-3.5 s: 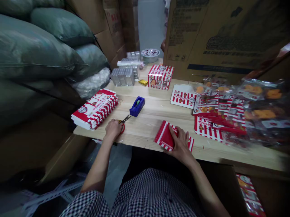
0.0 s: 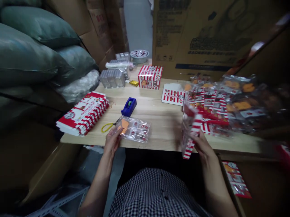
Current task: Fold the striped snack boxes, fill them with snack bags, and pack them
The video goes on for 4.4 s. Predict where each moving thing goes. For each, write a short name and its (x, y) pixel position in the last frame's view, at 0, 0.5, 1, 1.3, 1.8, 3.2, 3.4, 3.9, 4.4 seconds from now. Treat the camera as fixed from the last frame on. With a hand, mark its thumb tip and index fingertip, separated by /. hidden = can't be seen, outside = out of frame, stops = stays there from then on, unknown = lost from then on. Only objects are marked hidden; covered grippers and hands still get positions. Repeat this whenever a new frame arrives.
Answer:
red striped snack box: (191, 131) (184, 132) (179, 133) (179, 135) (203, 137) (161, 144) (162, 143) (160, 142) (160, 134)
clear snack bag: (135, 129) (143, 131) (148, 131) (151, 131) (147, 114) (136, 128) (138, 130) (145, 130) (158, 123)
left hand: (124, 128)/(121, 125) (133, 127)/(132, 126) unknown

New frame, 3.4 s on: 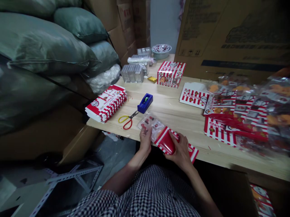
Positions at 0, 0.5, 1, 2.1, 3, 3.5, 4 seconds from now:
red striped snack box: (175, 144) (174, 143) (175, 135) (181, 132) (175, 147) (169, 169) (167, 168)
clear snack bag: (152, 127) (160, 128) (174, 123) (183, 124) (178, 132) hidden hidden
left hand: (152, 127)/(150, 125) (152, 129)/(156, 126) (161, 128)/(163, 121) (170, 121)/(179, 117) (170, 126)/(176, 125) (167, 144)/(168, 144) (170, 146)/(170, 145)
right hand: (167, 152)/(171, 132) (166, 151)/(172, 131) (165, 142)/(194, 131) (199, 127)/(197, 118) (192, 132)/(189, 128) (185, 150)/(179, 148) (176, 146)/(175, 145)

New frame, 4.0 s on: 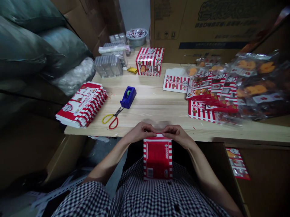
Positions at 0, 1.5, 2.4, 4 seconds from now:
red striped snack box: (158, 157) (162, 152) (165, 123) (157, 125)
left hand: (157, 136)/(158, 135) (127, 107)/(122, 100) (122, 108)/(122, 111) (156, 130)/(156, 124)
right hand: (163, 135)/(162, 134) (170, 138)/(168, 136) (172, 123)/(168, 115) (183, 135)/(198, 116)

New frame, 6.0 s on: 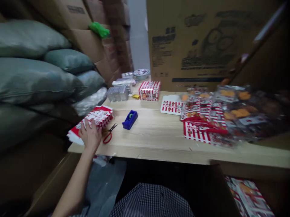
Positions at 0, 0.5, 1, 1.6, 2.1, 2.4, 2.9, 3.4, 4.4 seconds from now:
red and yellow scissors: (109, 133) (109, 133) (109, 133) (110, 133) (124, 151) (136, 166) (133, 164) (128, 166) (134, 153)
red striped snack box: (191, 110) (191, 107) (168, 126) (164, 141) (162, 146) (162, 147) (161, 148) stops

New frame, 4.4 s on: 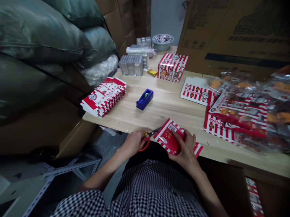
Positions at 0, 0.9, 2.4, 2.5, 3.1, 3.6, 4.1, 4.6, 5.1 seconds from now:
red and yellow scissors: (147, 137) (122, 114) stops
red striped snack box: (177, 139) (176, 145) (178, 141) (180, 140) (179, 141) (183, 142) (188, 141) (183, 150) (185, 146)
clear snack bag: hidden hidden hidden hidden (159, 135) (161, 122) (138, 113) (136, 146) (148, 134)
left hand: (144, 140)/(145, 139) (162, 137)/(165, 127) (152, 123)/(153, 126) (152, 122)/(153, 124) (161, 131)/(161, 134) (145, 126)/(149, 124) (136, 112)/(135, 105) (141, 139)/(147, 134) (159, 130)/(156, 128)
right hand: (168, 150)/(172, 132) (173, 157)/(174, 135) (174, 152)/(173, 133) (175, 150)/(175, 131) (175, 153)/(174, 134) (175, 149)/(180, 132) (183, 153)/(183, 134) (185, 167)/(175, 142) (184, 158)/(176, 138)

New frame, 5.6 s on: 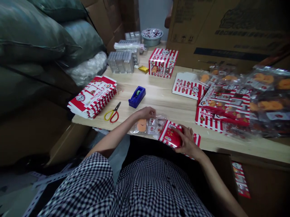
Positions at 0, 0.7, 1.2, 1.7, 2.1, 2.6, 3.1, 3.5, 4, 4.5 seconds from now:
red striped snack box: (179, 137) (178, 137) (179, 136) (175, 137) (176, 130) (174, 129) (176, 129) (176, 126) (173, 130) (174, 132)
clear snack bag: (149, 127) (148, 127) (150, 128) (152, 128) (161, 117) (177, 116) (178, 125) (177, 124) (175, 125) (176, 123)
left hand: (156, 118)/(153, 117) (154, 122)/(153, 121) (159, 123)/(160, 117) (150, 123)/(151, 123) (163, 125)/(165, 116) (167, 124)/(174, 116) (168, 123)/(168, 108) (170, 122)/(167, 110) (163, 119)/(166, 113) (165, 118)/(169, 110)
right hand: (176, 147)/(173, 129) (176, 148)/(171, 130) (174, 147)/(171, 129) (171, 146)/(169, 128) (167, 140)/(172, 121) (179, 130)/(195, 115) (192, 127)/(192, 121) (189, 127)/(189, 123) (190, 126)/(189, 124) (188, 123)/(183, 118)

